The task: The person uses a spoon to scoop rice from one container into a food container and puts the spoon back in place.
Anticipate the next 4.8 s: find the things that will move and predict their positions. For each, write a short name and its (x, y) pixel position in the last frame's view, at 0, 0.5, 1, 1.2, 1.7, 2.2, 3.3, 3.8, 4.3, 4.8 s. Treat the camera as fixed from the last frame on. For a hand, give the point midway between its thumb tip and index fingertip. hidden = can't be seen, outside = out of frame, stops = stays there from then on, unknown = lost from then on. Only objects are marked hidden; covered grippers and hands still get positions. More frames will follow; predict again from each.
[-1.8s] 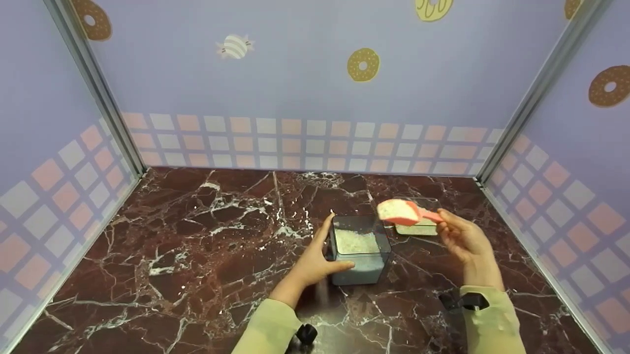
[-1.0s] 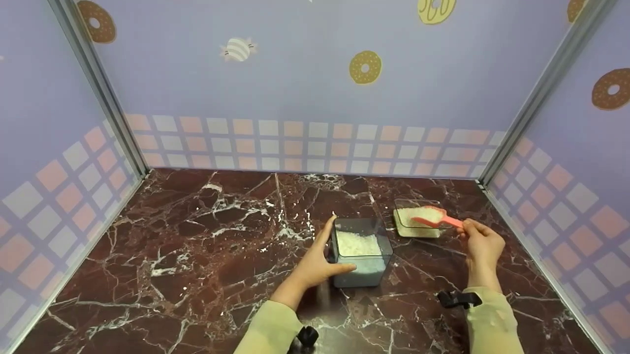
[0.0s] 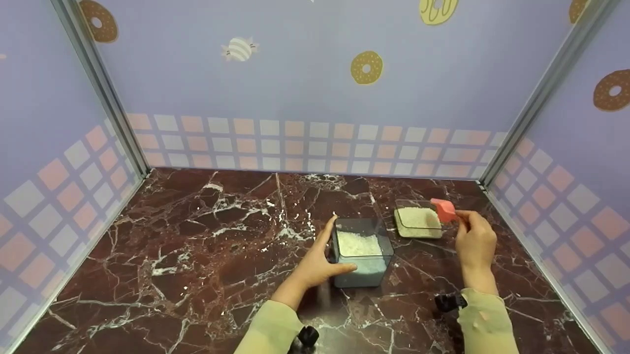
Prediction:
red plastic scoop: (446, 210) (441, 210) (409, 203) (389, 221) (372, 242) (366, 246) (363, 242) (366, 239) (368, 236) (370, 234)
right hand: (455, 210) (460, 213) (440, 202) (418, 210) (382, 229) (374, 235) (383, 226) (389, 223) (395, 222) (396, 222)

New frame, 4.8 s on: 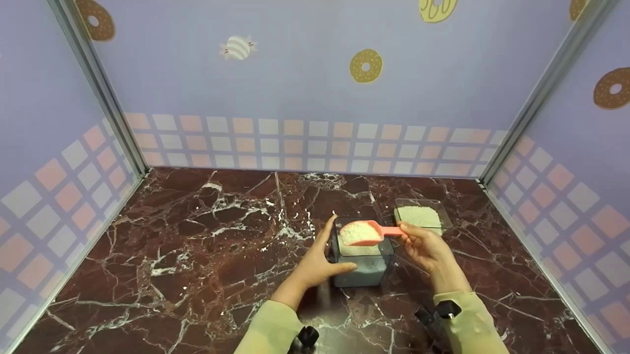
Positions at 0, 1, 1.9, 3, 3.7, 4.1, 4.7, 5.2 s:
red plastic scoop: (370, 233) (429, 207) (443, 215) (443, 209) (405, 207) (379, 237) (372, 250) (366, 247)
right hand: (396, 221) (457, 209) (464, 211) (464, 210) (438, 201) (390, 223) (377, 236) (373, 234)

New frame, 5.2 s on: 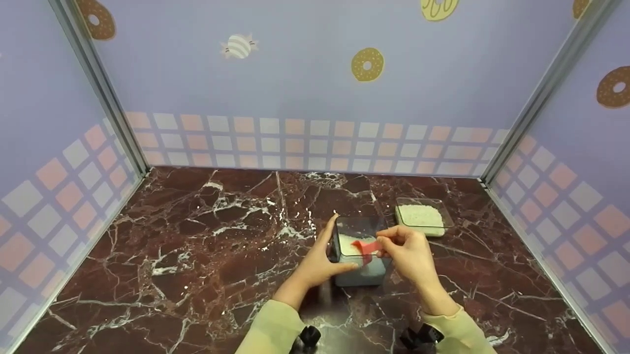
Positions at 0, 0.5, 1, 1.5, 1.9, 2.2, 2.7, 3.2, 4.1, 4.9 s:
red plastic scoop: (367, 247) (361, 243) (364, 240) (367, 236) (369, 234) (371, 231) (379, 226) (418, 206) (444, 213) (451, 207)
right hand: (374, 234) (376, 229) (385, 223) (393, 221) (396, 220) (398, 220) (405, 217) (443, 207) (466, 208) (462, 203)

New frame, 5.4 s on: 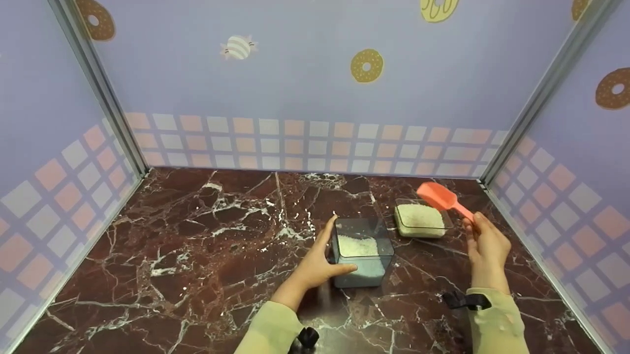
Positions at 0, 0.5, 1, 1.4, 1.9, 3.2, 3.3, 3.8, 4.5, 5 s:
red plastic scoop: (444, 200) (401, 211) (373, 242) (369, 247) (363, 247) (365, 241) (365, 240) (369, 236) (377, 230) (418, 209)
right hand: (470, 208) (432, 204) (384, 230) (374, 235) (369, 233) (388, 223) (390, 223) (394, 222) (401, 219) (443, 208)

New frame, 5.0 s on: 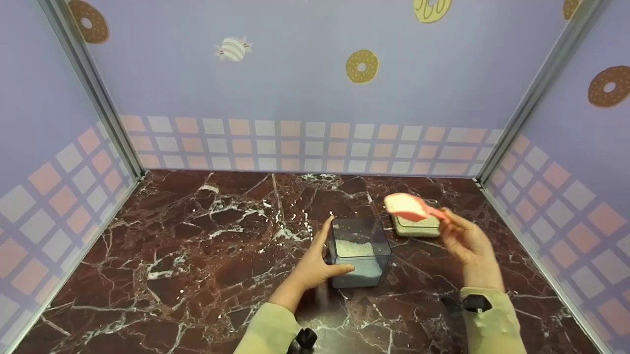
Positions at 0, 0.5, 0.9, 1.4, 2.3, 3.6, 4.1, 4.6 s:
red plastic scoop: (414, 208) (437, 212) (444, 213) (450, 207) (390, 216) (360, 248) (358, 245) (363, 240)
right hand: (439, 207) (465, 211) (467, 208) (464, 203) (423, 206) (368, 234) (374, 228) (386, 224)

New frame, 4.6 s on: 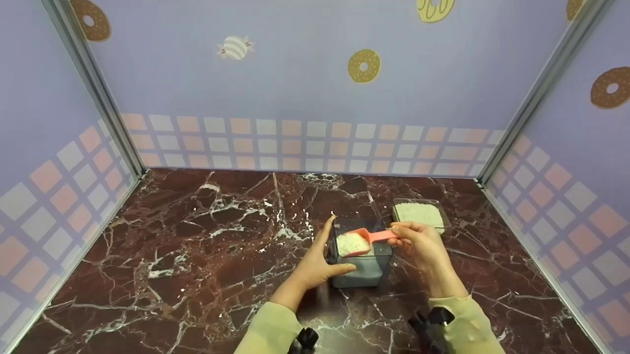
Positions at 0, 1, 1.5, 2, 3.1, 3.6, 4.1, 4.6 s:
red plastic scoop: (364, 240) (381, 227) (428, 206) (439, 213) (450, 200) (379, 225) (360, 243) (361, 244)
right hand: (387, 224) (405, 218) (456, 209) (463, 208) (471, 203) (408, 213) (379, 227) (380, 229)

